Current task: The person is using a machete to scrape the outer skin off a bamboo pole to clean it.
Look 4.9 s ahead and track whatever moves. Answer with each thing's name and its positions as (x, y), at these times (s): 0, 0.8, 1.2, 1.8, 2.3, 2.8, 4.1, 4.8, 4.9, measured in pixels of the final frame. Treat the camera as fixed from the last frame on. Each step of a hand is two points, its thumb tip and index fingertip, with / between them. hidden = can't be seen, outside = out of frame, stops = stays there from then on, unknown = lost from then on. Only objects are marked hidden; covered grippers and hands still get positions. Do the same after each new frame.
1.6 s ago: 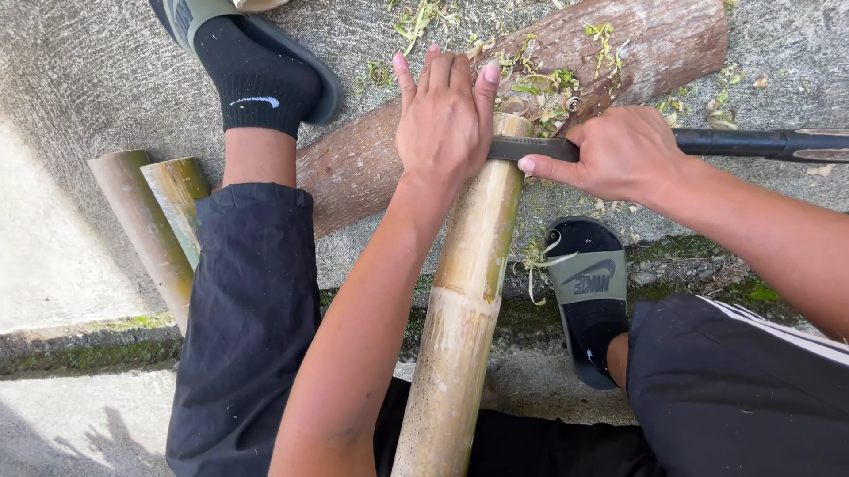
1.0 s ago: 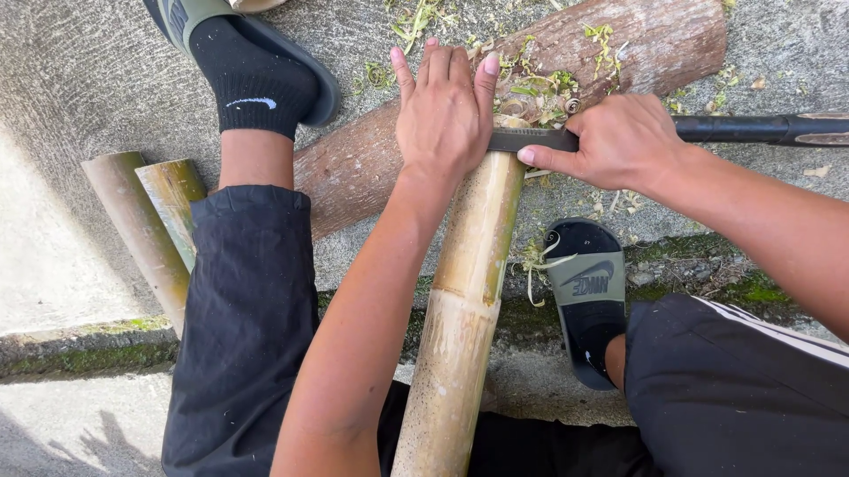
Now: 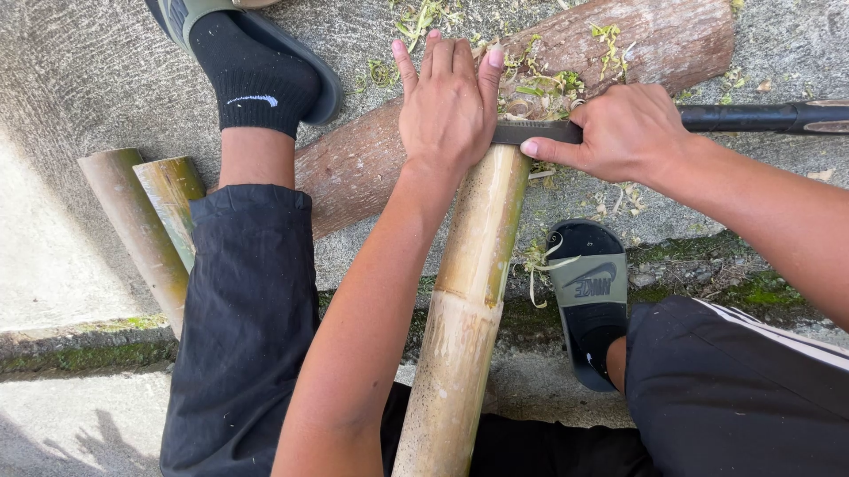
machete with black handle: (650, 123) (642, 190) (643, 247) (642, 284) (663, 280) (676, 292) (685, 292) stops
long, partly scraped bamboo pole: (468, 297) (468, 297) (473, 312) (478, 306) (500, 294) stops
left hand: (494, 56)/(463, 41) (514, 193)/(479, 183) (508, 322)/(443, 254) (510, 361)/(446, 298) (530, 327)/(463, 297) (518, 235)/(492, 254) (501, 217)/(486, 257) stops
right hand: (530, 157)/(599, 150) (547, 184)/(601, 207) (550, 242)/(596, 257) (532, 304)/(587, 296) (542, 310)/(606, 301) (541, 302)/(606, 294) (540, 300)/(614, 300) stops

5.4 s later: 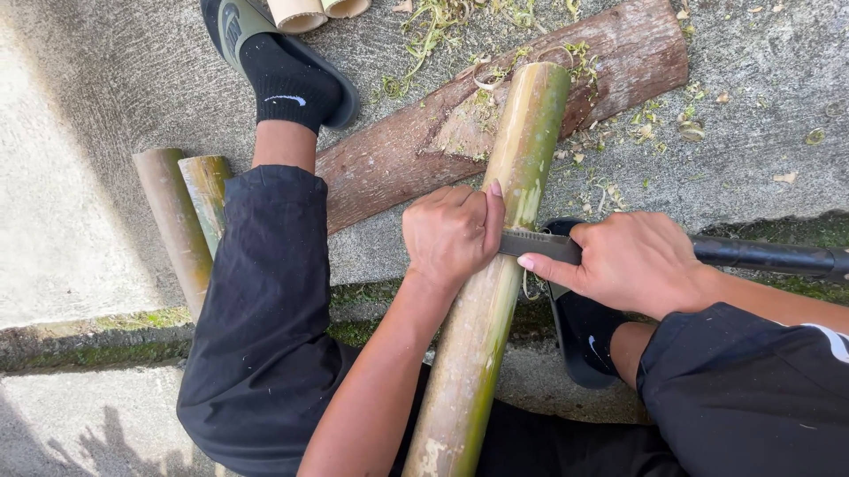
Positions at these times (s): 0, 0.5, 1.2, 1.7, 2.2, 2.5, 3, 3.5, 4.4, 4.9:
machete with black handle: (657, 249) (647, 251) (656, 246) (657, 253) (661, 247) (660, 247) (658, 255) (664, 229) (665, 239) (666, 236)
left hand: (495, 185)/(479, 222) (493, 184)/(479, 220) (492, 184)/(480, 218) (500, 187)/(483, 221) (495, 186)/(483, 221) (491, 183)/(484, 219) (500, 187)/(486, 222) (495, 168)/(482, 201) stops
right hand: (528, 268)/(601, 272) (528, 268)/(598, 271) (529, 266)/(601, 267) (537, 266)/(605, 274) (533, 267)/(606, 272) (534, 267)/(608, 271) (538, 267)/(607, 272) (535, 249)/(613, 255) stops

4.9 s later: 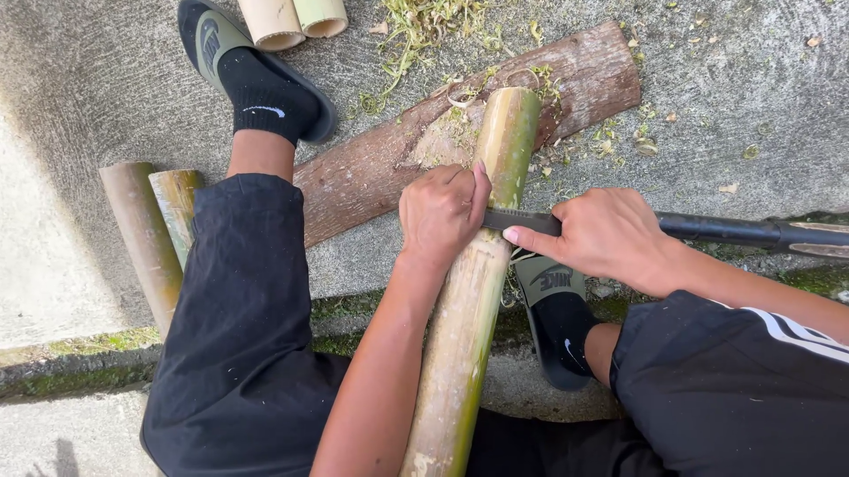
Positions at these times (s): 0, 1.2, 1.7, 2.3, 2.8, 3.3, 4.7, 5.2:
machete with black handle: (629, 225) (628, 206) (630, 192) (626, 190) (628, 176) (626, 163) (634, 131) (632, 116)
left hand: (480, 166)/(467, 200) (485, 136)/(476, 143) (484, 124)/(473, 135) (486, 118)/(477, 128) (495, 100)/(482, 115) (495, 88)/(483, 100) (500, 56)/(492, 66) (494, 60)/(493, 48)
right hand: (511, 241)/(582, 248) (510, 223)/(583, 229) (512, 211)/(585, 219) (514, 208)/(586, 219) (518, 191)/(589, 204) (517, 176)/(585, 188) (529, 137)/(589, 152) (528, 127)/(586, 139)

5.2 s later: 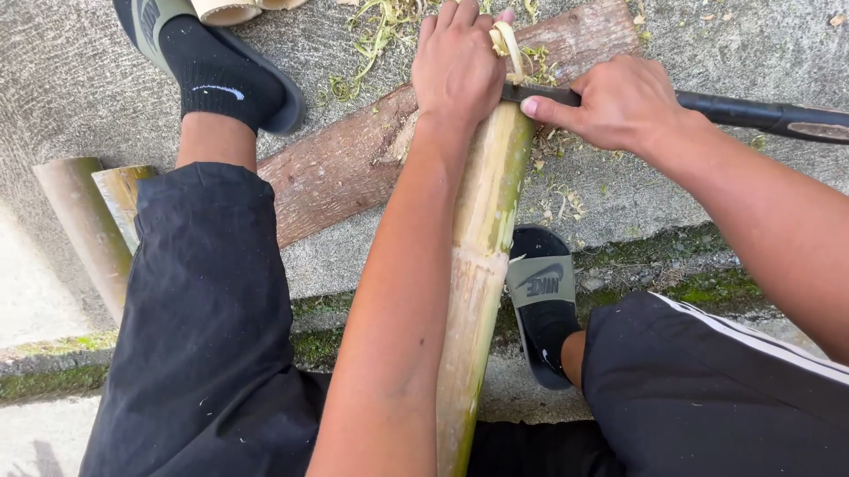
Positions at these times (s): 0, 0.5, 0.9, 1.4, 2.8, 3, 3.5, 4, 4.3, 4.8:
machete with black handle: (647, 103) (653, 112) (646, 244) (645, 256) (650, 248) (646, 252) (651, 197) (653, 220) (651, 178) (650, 147)
left hand: (494, 38)/(492, 25) (524, 14)/(504, 33) (502, 174)/(471, 126) (490, 169)/(459, 115) (507, 168)/(477, 115) (504, 172)/(469, 117) (511, 109)/(476, 54) (513, 124)/(480, 71) (519, 82)/(483, 32) (521, 52)/(486, 2)
right hand: (530, 116)/(594, 128) (544, 104)/(610, 130) (527, 263)/(584, 264) (518, 265)/(585, 268) (529, 257)/(592, 267) (525, 268)/(589, 271) (529, 209)/(591, 223) (531, 225)/(595, 242) (531, 186)/(596, 201) (534, 156)/(601, 167)

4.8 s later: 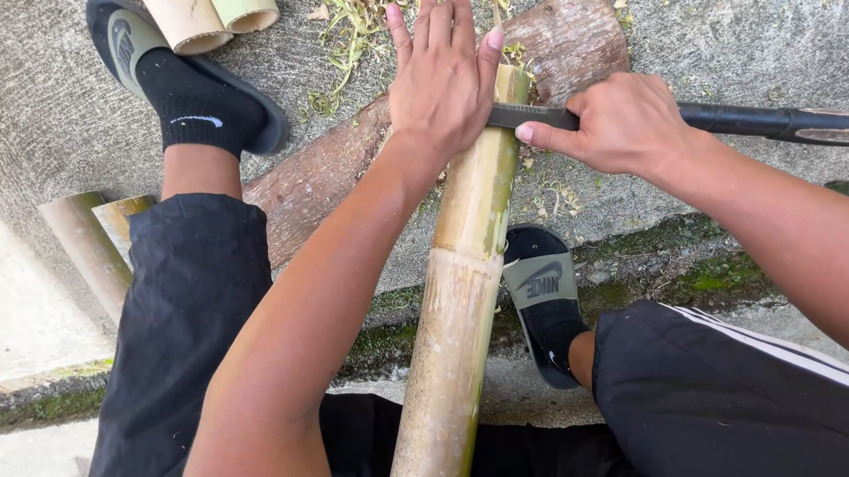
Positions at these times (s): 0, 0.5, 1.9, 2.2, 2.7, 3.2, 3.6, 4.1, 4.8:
machete with black handle: (645, 119) (648, 90) (644, 125) (642, 110) (648, 93) (605, 261) (618, 265) (627, 261) (624, 268)
left hand: (496, 35)/outside (521, 7)/outside (489, 50)/(445, 13) (492, 36)/outside (506, 4)/outside (483, 226)/(438, 163) (480, 222)/(437, 160) (479, 213)/(438, 154) (499, 228)/(457, 165)
right hand: (524, 141)/(598, 145) (537, 107)/(599, 115) (521, 148)/(597, 161) (523, 131)/(599, 144) (532, 107)/(594, 125) (518, 298)/(565, 283) (513, 302)/(566, 291) (511, 298)/(568, 287) (522, 306)/(564, 292)

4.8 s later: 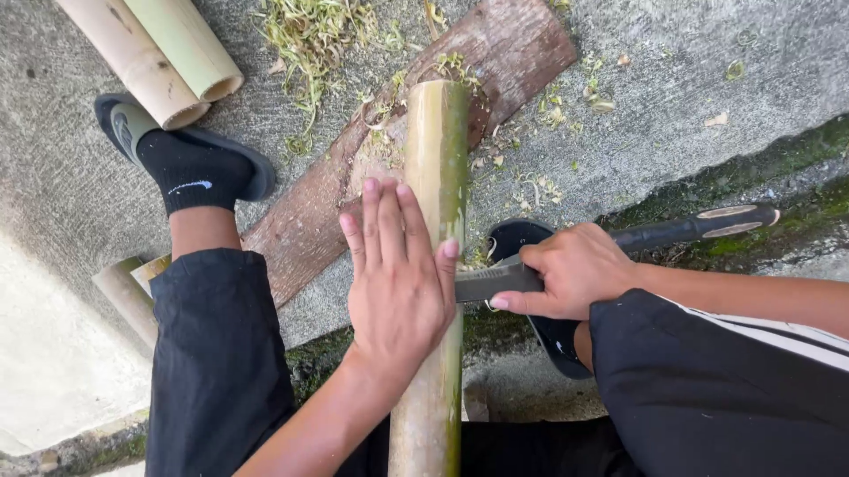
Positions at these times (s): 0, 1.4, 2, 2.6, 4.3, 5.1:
machete with black handle: (590, 257) (590, 251) (594, 231) (597, 197) (588, 70) (597, 250)
left hand: (449, 242)/(401, 188) (439, 217)/(395, 168) (435, 186)/(392, 143) (429, 149)/(389, 113) (415, 26)/(404, 20) (429, 216)/(379, 171)
right hand: (500, 307)/(549, 284) (492, 294)/(552, 279) (487, 269)/(551, 259) (484, 235)/(551, 225) (472, 98)/(540, 96) (494, 292)/(553, 277)

